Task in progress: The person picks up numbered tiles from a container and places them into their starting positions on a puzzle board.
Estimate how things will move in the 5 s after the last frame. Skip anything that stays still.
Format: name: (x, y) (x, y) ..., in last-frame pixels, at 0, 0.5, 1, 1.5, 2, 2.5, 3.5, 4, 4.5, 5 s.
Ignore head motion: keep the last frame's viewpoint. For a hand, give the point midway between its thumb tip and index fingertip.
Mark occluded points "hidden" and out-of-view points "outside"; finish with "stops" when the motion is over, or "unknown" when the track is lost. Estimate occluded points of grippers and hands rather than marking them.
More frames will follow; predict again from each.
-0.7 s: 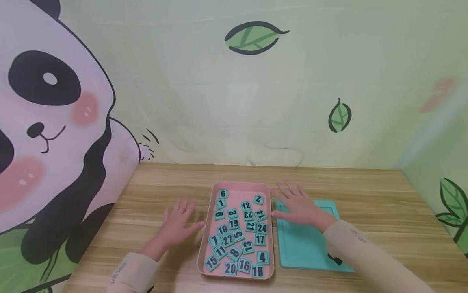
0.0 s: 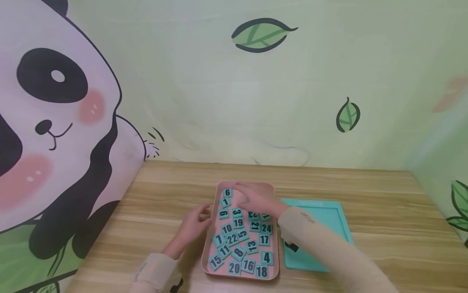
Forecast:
teal number 1 tile: (226, 203) (226, 203) (225, 202) (227, 203) (229, 200) (249, 193) (298, 205) (292, 210) (291, 209) hidden
right hand: (230, 191) (223, 196) (222, 197) (221, 199) (225, 200) (245, 191) (290, 201) (285, 207) (283, 204) (269, 191)

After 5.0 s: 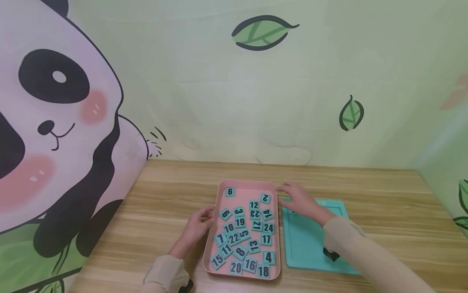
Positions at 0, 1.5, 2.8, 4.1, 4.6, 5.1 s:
teal number 2 tile: (265, 199) (261, 201) (258, 202) (302, 200) (303, 208) (303, 208)
right hand: (270, 190) (257, 195) (252, 200) (295, 196) (296, 203) (296, 204)

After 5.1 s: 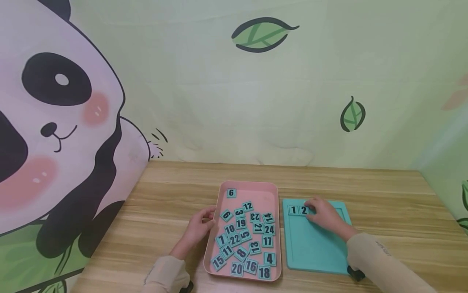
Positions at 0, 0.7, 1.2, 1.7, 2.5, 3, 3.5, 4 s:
teal number 3 tile: (239, 212) (239, 212) (239, 212) (238, 212) (239, 211) (245, 212) (265, 203) (298, 199)
right hand: (297, 206) (274, 196) (241, 207) (232, 208) (233, 208) (239, 208) (259, 199) (290, 196)

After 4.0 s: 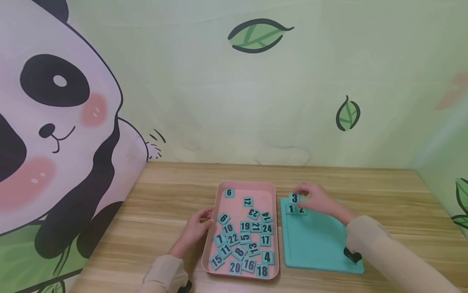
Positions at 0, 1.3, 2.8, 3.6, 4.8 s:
teal number 3 tile: (295, 198) (312, 209) stops
right hand: (287, 195) (303, 205) (245, 225) (240, 228) (259, 250)

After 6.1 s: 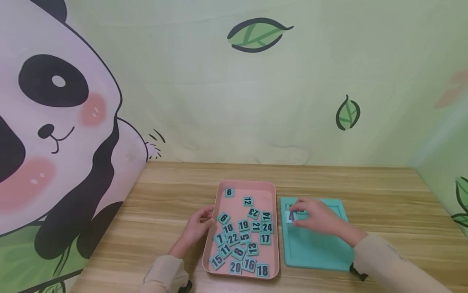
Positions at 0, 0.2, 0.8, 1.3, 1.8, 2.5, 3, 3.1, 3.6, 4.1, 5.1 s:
teal number 4 tile: (292, 216) (302, 211) (323, 207) stops
right hand: (284, 213) (294, 207) (313, 202) (313, 205) (310, 201) (264, 207) (242, 227) (240, 229) (241, 231) (244, 235) (246, 230)

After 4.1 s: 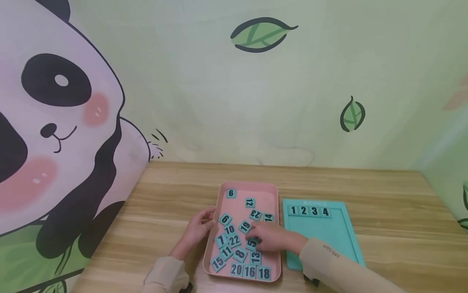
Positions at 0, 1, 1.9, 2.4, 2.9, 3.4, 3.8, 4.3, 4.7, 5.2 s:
teal number 5 tile: (252, 243) (252, 238) (296, 213) (325, 205) (338, 210) stops
right hand: (246, 237) (247, 232) (288, 209) (315, 200) (327, 203) (327, 206) (323, 203) (302, 198) (280, 201) (245, 213)

